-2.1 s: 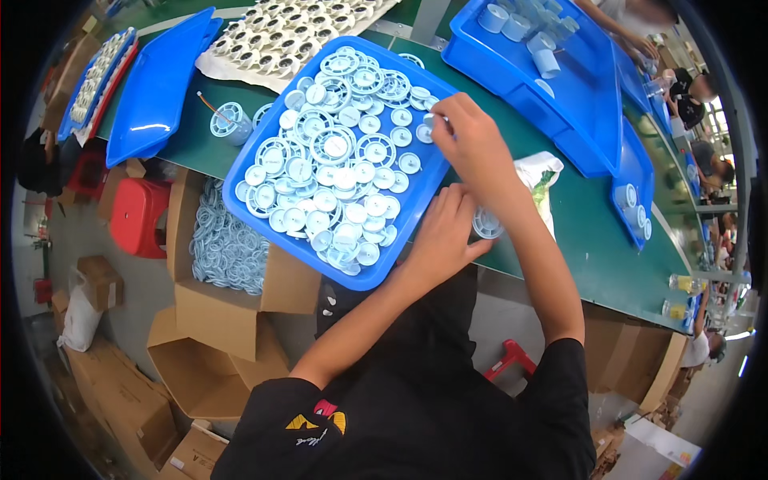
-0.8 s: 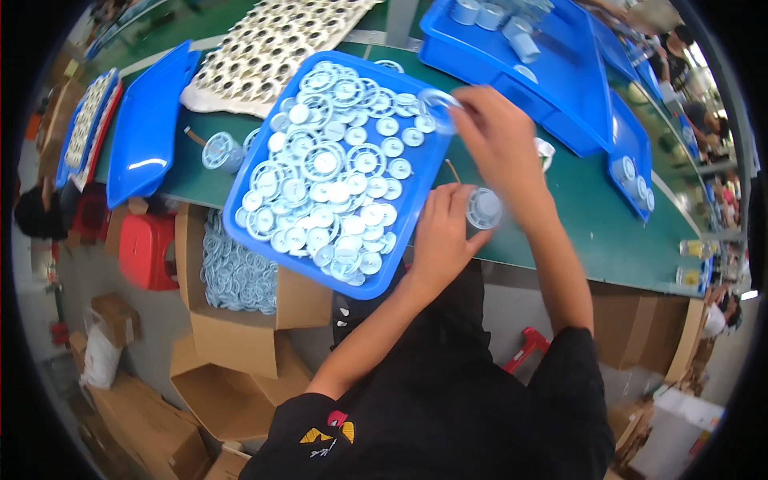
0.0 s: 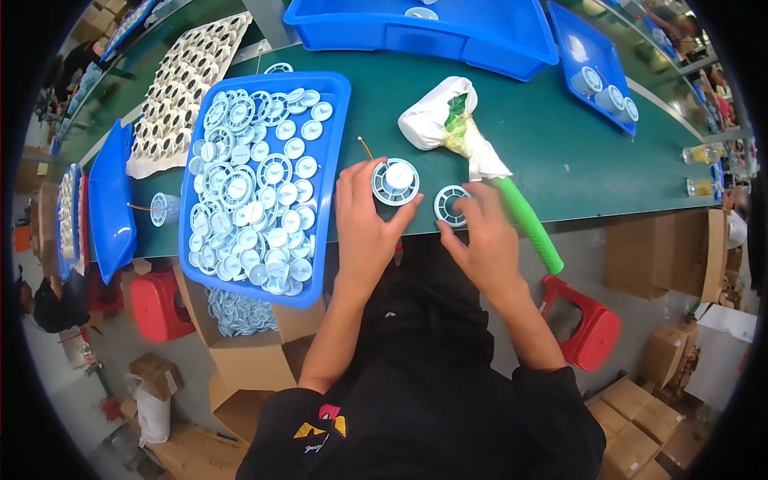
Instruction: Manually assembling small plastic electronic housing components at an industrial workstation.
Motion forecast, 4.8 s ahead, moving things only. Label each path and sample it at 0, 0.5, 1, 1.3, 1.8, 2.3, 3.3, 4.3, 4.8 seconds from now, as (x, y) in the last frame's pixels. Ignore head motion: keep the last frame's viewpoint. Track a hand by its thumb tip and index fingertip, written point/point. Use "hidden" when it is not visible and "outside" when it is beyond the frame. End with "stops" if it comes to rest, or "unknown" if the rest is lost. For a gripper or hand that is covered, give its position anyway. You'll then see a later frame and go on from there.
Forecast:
mallet with white-wrapped head and green handle: (470, 144) (470, 144) (470, 144) (470, 144) (472, 134) (487, 192) (492, 171) (496, 169) (445, 146)
light blue spoked round cap: (454, 205) (394, 186) (397, 188) (397, 188) (402, 187) (400, 190) (394, 185) stops
left hand: (416, 200)/(385, 163) (416, 205)/(386, 169) (418, 204)/(388, 169) (423, 203)/(382, 164) (424, 205)/(388, 164) (426, 215)/(389, 166) (405, 203)/(369, 154) (401, 203)/(364, 153) (389, 201)/(359, 155)
right hand: (444, 226)/(458, 205) (385, 208)/(401, 165) (384, 206)/(411, 167) (387, 202)/(411, 167) (466, 148)/(481, 116) (472, 216)/(476, 211) (480, 193)/(484, 178) (469, 189)/(475, 169) (437, 166)/(452, 125)

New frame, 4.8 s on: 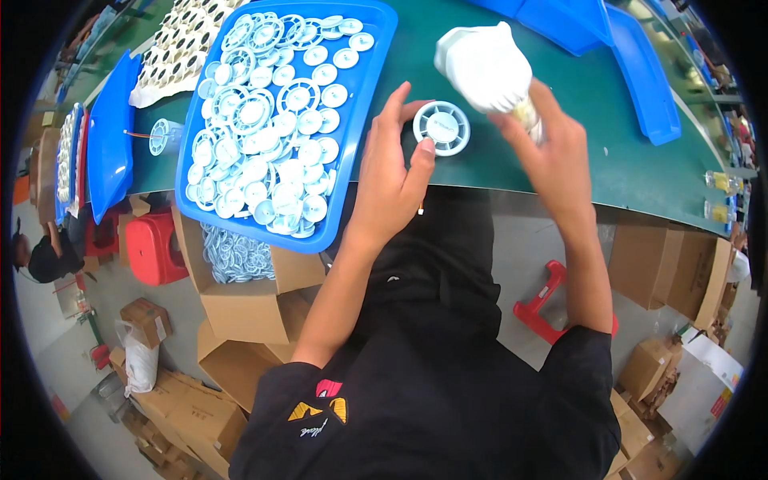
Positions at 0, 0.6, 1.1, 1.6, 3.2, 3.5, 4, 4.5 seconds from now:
mallet with white-wrapped head and green handle: (504, 96) (597, 93) stops
light blue cylindrical housing with wire: (440, 130) (543, 112) (652, 91) stops
light blue spoked round cap: (442, 127) (549, 107) (654, 90) stops
light blue cylindrical housing with wire: hidden hidden hidden hidden hidden hidden (439, 101) (475, 91)
light blue cylindrical housing with wire: hidden hidden hidden hidden hidden hidden (420, 52) (409, 78)
light blue cylindrical housing with wire: hidden hidden hidden hidden hidden hidden (465, 25) (451, 46)
light blue cylindrical housing with wire: hidden hidden hidden hidden hidden hidden (467, 72) (489, 82)
left hand: (432, 144)/(404, 89) (434, 150)/(411, 105) (450, 160)/(442, 128) (460, 173)/(456, 144) (465, 164)/(450, 119) (498, 109)/(473, 44) (456, 118)/(419, 70) (495, 93)/(480, 52)
right hand: (491, 115)/(512, 77) (518, 128)/(548, 88) (636, 86)/(656, 81) outside outside outside (480, 63)/(478, 46) (505, 101)/(501, 91)

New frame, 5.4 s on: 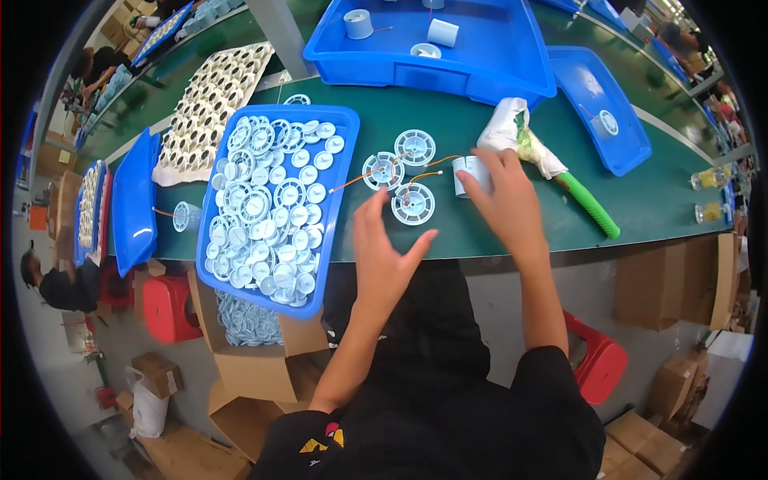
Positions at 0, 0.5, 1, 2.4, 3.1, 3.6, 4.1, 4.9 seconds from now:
light blue cylindrical housing with wire: (413, 204) (423, 212) (411, 218) (423, 232) (416, 226) stops
light blue cylindrical housing with wire: (473, 175) (460, 184) stops
light blue spoked round cap: (289, 193) (289, 193) (289, 193) (292, 194) (491, 178) (518, 193) (514, 194) (510, 203)
left hand: (424, 231)/(385, 190) (441, 234)/(406, 172) (430, 237)/(397, 182) (435, 239)/(414, 193) (433, 241)/(408, 203) stops
right hand: (467, 176)/(481, 154) (462, 204)/(472, 181) (432, 215)/(443, 207) (298, 196)/(301, 172) (496, 187)/(500, 165) (514, 196)/(522, 184) (518, 205)/(521, 186) (502, 221)/(510, 198)

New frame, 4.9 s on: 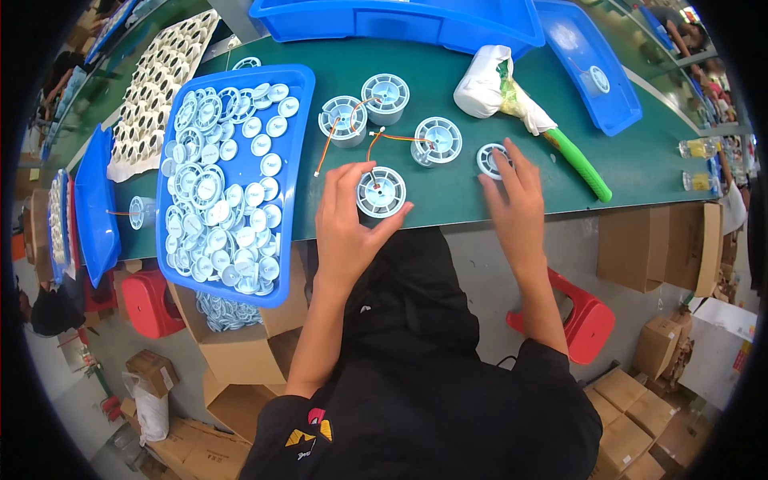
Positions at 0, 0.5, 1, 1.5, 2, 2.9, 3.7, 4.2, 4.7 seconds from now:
light blue cylindrical housing with wire: (380, 192) (382, 192) (383, 192) (383, 192) (385, 190) (405, 186) (411, 190) (407, 192) (403, 190)
light blue spoked round cap: (494, 161) (500, 164) (501, 165) (499, 166) (501, 165) (382, 192) (387, 192) (386, 193) (395, 190)
right hand: (485, 180)/(494, 155) (494, 181)/(504, 161) (495, 181)/(506, 162) (505, 178)/(506, 161) (504, 179)/(504, 157) (407, 201)/(395, 178) (409, 204)/(401, 179) (408, 205)/(398, 180) (523, 118)/(529, 91)

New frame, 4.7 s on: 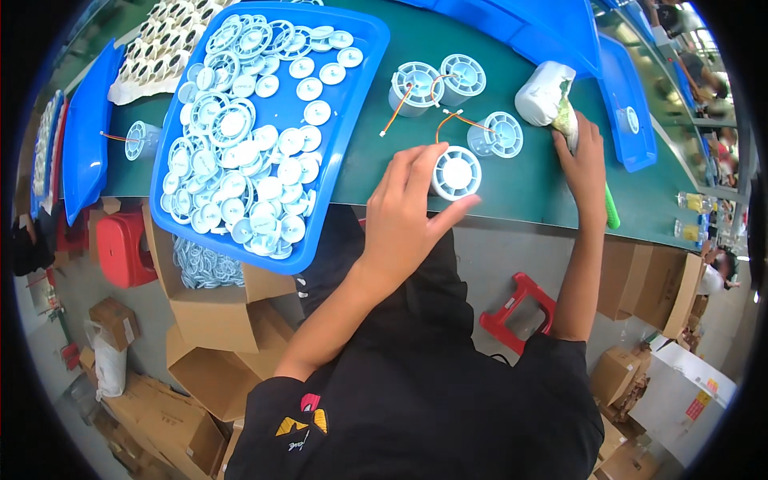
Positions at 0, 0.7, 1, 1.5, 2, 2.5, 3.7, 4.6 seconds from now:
mallet with white-wrapped head and green handle: (564, 120) (544, 216) (542, 217) (548, 224) (559, 224) (541, 167) (578, 181) (523, 192)
light blue cylindrical housing with wire: (455, 173) (465, 169) (470, 168) (472, 175) (515, 144) (505, 166) (495, 173) (568, 141)
light blue spoked round cap: (456, 172) (466, 168) (472, 167) (474, 174) (517, 143) (508, 165) (499, 173) (571, 140)
left hand: (469, 198)/(443, 145) (462, 205)/(440, 146) (466, 208)/(433, 123) (471, 208)/(451, 129) (514, 172)/(502, 120) (483, 195)/(476, 138) (475, 195)/(470, 128) (450, 114)/(383, 58)
right hand: (561, 134)/(573, 112) (549, 236)/(540, 228) (531, 239)/(528, 237) (536, 240)/(527, 233) (561, 234)/(543, 227) (540, 183)/(528, 181) (567, 191)/(553, 177) (522, 216)/(537, 178)

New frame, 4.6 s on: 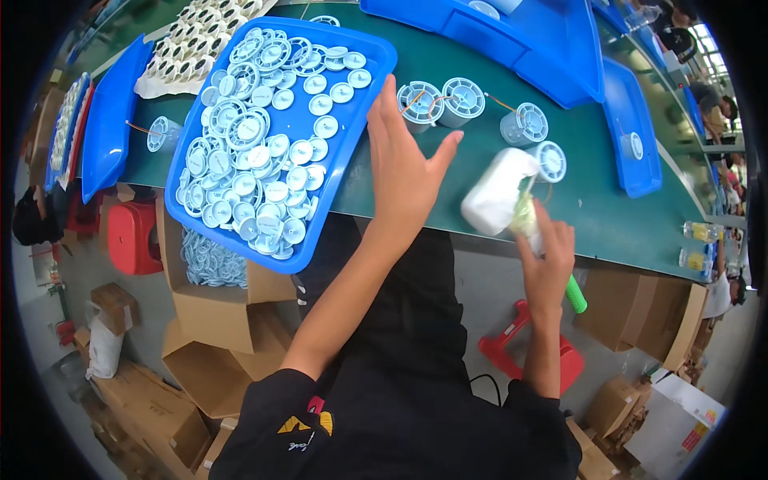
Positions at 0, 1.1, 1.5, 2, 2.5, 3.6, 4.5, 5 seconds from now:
mallet with white-wrapped head and green handle: (518, 214) (538, 206) stops
light blue cylindrical housing with wire: (419, 104) (426, 187) (426, 194) (432, 184) (434, 184) (418, 174) stops
small light blue disc: (325, 126) (325, 126) (322, 117) (441, 181) (441, 181) (427, 170) (426, 173) hidden
light blue spoked round cap: hidden hidden hidden hidden hidden (469, 169) (468, 168) (423, 174)
left hand: (450, 134)/(389, 78) (437, 200)/(425, 152) (442, 203)/(423, 156) (443, 204)/(424, 156) (444, 205)/(426, 154) (438, 192)/(407, 147) (432, 193)/(407, 150) (431, 196)/(410, 150)
right hand: (519, 238)/(534, 201) (387, 105)/(386, 94) (332, 125)/(329, 109) (447, 176)/(443, 166) (321, 73)/(302, 54) (482, 161)/(464, 149) (466, 186)/(469, 152) (408, 193)/(433, 150)

